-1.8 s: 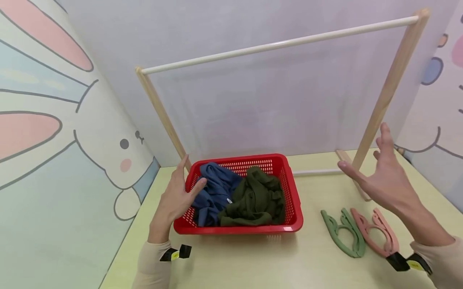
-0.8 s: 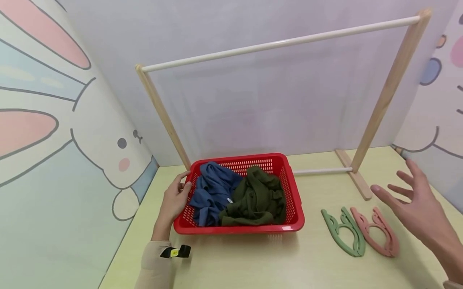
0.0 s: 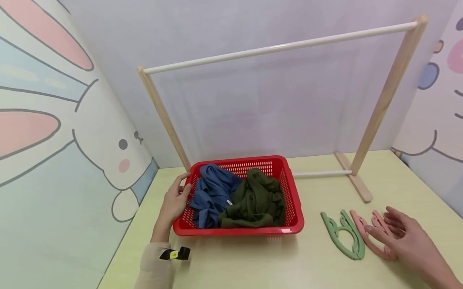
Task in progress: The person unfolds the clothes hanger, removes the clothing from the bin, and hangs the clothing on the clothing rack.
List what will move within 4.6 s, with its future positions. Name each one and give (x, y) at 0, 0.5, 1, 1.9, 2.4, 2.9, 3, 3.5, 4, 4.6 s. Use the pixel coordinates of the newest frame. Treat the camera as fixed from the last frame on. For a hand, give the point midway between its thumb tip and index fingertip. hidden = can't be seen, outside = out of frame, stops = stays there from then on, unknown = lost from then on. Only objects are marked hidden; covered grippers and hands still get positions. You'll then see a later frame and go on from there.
pink folding hanger: (373, 233) (374, 229) (374, 228) (378, 223) (368, 193) (346, 150) (339, 145) (324, 138) stops
left hand: (189, 181) (189, 180) (188, 180) (189, 180) (188, 181) (189, 180) (189, 181) (189, 180) (188, 180) (202, 156)
right hand: (385, 216) (379, 224) (381, 227) (383, 223) (369, 195) (346, 147) (338, 143) (323, 137) (323, 139) (319, 139)

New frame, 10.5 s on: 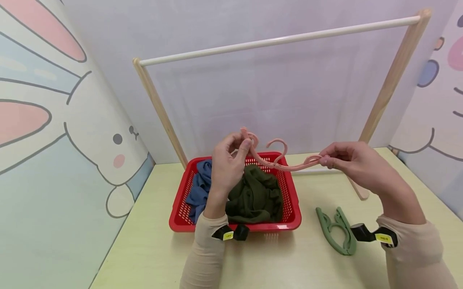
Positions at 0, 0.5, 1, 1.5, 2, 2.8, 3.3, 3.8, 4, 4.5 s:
pink folding hanger: (276, 164) (282, 153) (285, 149) (282, 143) (280, 137) (277, 137) (273, 139) (280, 146) stops
left hand: (252, 140) (243, 147) (245, 159) (248, 161) (250, 161) (260, 154) (259, 156) (264, 161) stops
right hand: (323, 163) (331, 151) (338, 145) (336, 146) (330, 149) (327, 148) (322, 150) (318, 158) (317, 159) (321, 150)

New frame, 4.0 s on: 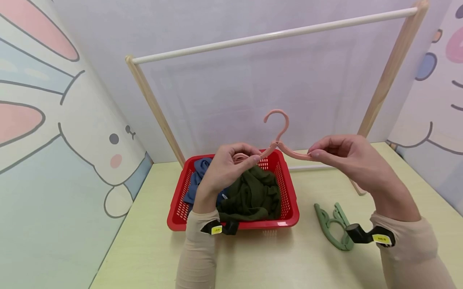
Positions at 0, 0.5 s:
right hand: (314, 156) (318, 147)

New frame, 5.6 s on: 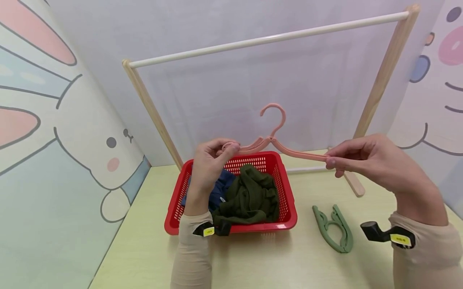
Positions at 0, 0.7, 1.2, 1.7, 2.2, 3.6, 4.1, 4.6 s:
pink folding hanger: (271, 140) (271, 140) (275, 139) (283, 132) (290, 124) (286, 127) (283, 128) (291, 134)
left hand: (238, 146) (228, 142) (222, 140) (219, 141) (218, 146) (225, 158) (223, 157) (229, 160)
right hand: (333, 164) (334, 163) (339, 161) (346, 156) (352, 153) (350, 152) (358, 141) (374, 123)

